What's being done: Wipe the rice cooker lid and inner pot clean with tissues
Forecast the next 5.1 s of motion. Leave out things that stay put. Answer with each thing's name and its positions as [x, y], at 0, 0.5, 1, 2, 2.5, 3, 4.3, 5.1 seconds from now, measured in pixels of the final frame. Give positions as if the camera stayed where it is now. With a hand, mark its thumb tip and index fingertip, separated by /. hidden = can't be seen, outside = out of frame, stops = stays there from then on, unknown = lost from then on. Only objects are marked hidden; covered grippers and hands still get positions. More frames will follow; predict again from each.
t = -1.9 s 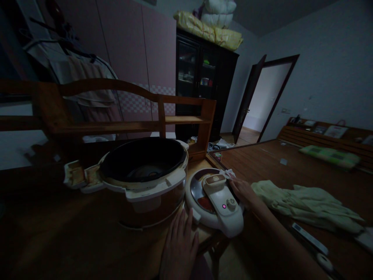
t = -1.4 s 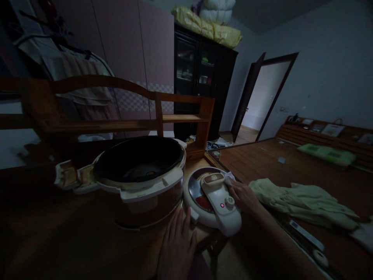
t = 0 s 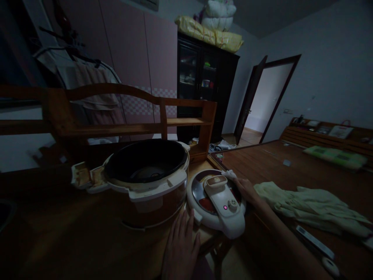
white tissue: [231, 176] [234, 181] [243, 176] [238, 173] [229, 176] hidden [237, 183] [244, 202]
right hand: [234, 178]/[232, 187] [240, 186]/[240, 195] [247, 181]/[243, 184] [241, 175]/[239, 181] [236, 179]/[232, 186] unknown

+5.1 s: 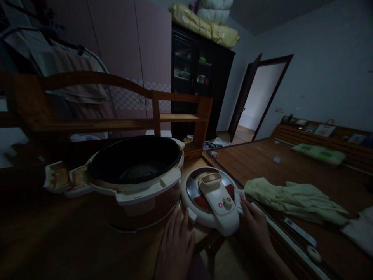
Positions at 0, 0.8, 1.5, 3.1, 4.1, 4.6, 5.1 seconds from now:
white tissue: [239, 199] [250, 198] [241, 198] [266, 195] [243, 199] [245, 212] [244, 213]
left hand: [188, 233]/[189, 212] [188, 234]/[189, 212] [188, 233]/[189, 212] [188, 234]/[189, 212] [189, 233]/[190, 212] [175, 225]/[176, 214] [133, 219]/[141, 217]
right hand: [243, 204]/[241, 195] [257, 199]/[255, 193] [246, 200]/[242, 193] [273, 196]/[265, 194] [248, 204]/[240, 199] [247, 218]/[240, 212] [247, 221]/[241, 215]

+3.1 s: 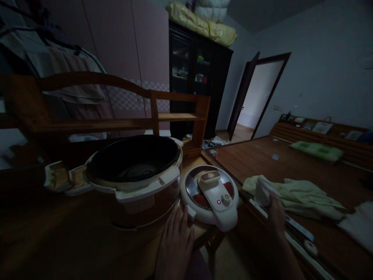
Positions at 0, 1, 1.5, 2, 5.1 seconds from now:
white tissue: [263, 191] [241, 196] [242, 208] [242, 210] hidden
left hand: [187, 230]/[188, 209] [188, 229]/[189, 209] [175, 222]/[175, 211] [132, 216]/[141, 215] unknown
right hand: [270, 192]/[263, 190] [245, 201]/[238, 196] [245, 214]/[238, 208] [245, 217]/[239, 211] unknown

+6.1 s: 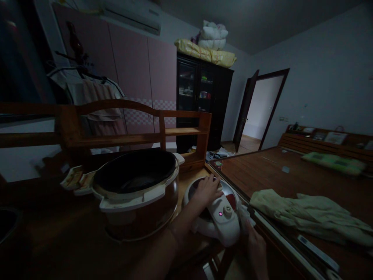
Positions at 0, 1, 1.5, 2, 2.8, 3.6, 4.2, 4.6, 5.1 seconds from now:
round white and steel cooker lid: [213, 207] [217, 201] [214, 200] [214, 203] [210, 198] stops
white tissue: [246, 219] hidden hidden hidden [204, 203] [193, 215] [215, 225] [226, 230] [232, 226]
left hand: [222, 194]/[220, 180] [219, 182]/[213, 179] [216, 181]/[210, 177] [218, 175]/[207, 176] [172, 237]/[175, 237] [175, 243]/[176, 242] [175, 239]/[179, 246] [175, 232]/[180, 248] [174, 230]/[180, 248]

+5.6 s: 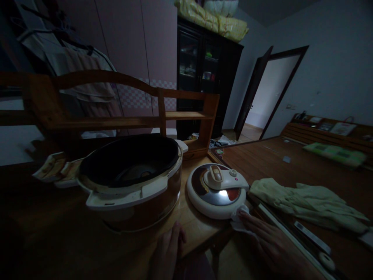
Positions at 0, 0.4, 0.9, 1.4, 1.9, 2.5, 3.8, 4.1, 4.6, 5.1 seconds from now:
white tissue: [241, 219] [270, 200] [247, 202] [241, 203] [239, 221] [244, 228] hidden [245, 225] [243, 223] [245, 245]
right hand: [257, 239]/[242, 222] [283, 224]/[268, 206] [253, 214]/[244, 205] [245, 226]/[238, 208] [246, 242]/[238, 223] [254, 249]/[246, 231] unknown

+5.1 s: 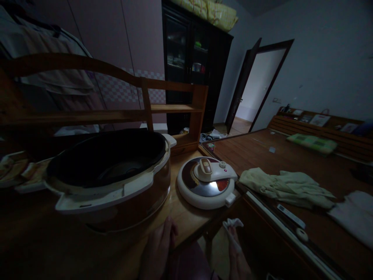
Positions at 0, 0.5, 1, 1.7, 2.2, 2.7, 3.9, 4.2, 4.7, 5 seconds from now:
round white and steel cooker lid: [206, 182] [206, 182] [206, 182] [206, 182] [206, 182] [206, 182] [208, 186] [207, 182] [209, 189] [210, 190]
white tissue: [233, 230] [230, 185] [206, 187] [217, 188] [201, 191] [223, 191] [295, 234] [299, 233] [306, 231] [266, 195]
left hand: [170, 219]/[176, 237] [170, 219]/[175, 235] [172, 218]/[176, 235] [170, 220]/[176, 236] [172, 218]/[176, 235] [186, 207]/[188, 204] [206, 170]/[213, 170] [206, 173]/[209, 166] [213, 181]/[210, 171] [216, 177]/[209, 164]
right hand: [231, 251]/[232, 232] [230, 202]/[226, 186] [208, 208]/[199, 193] [217, 205]/[210, 189] [207, 208]/[197, 194] [224, 211]/[216, 195] [299, 262]/[288, 237] unknown

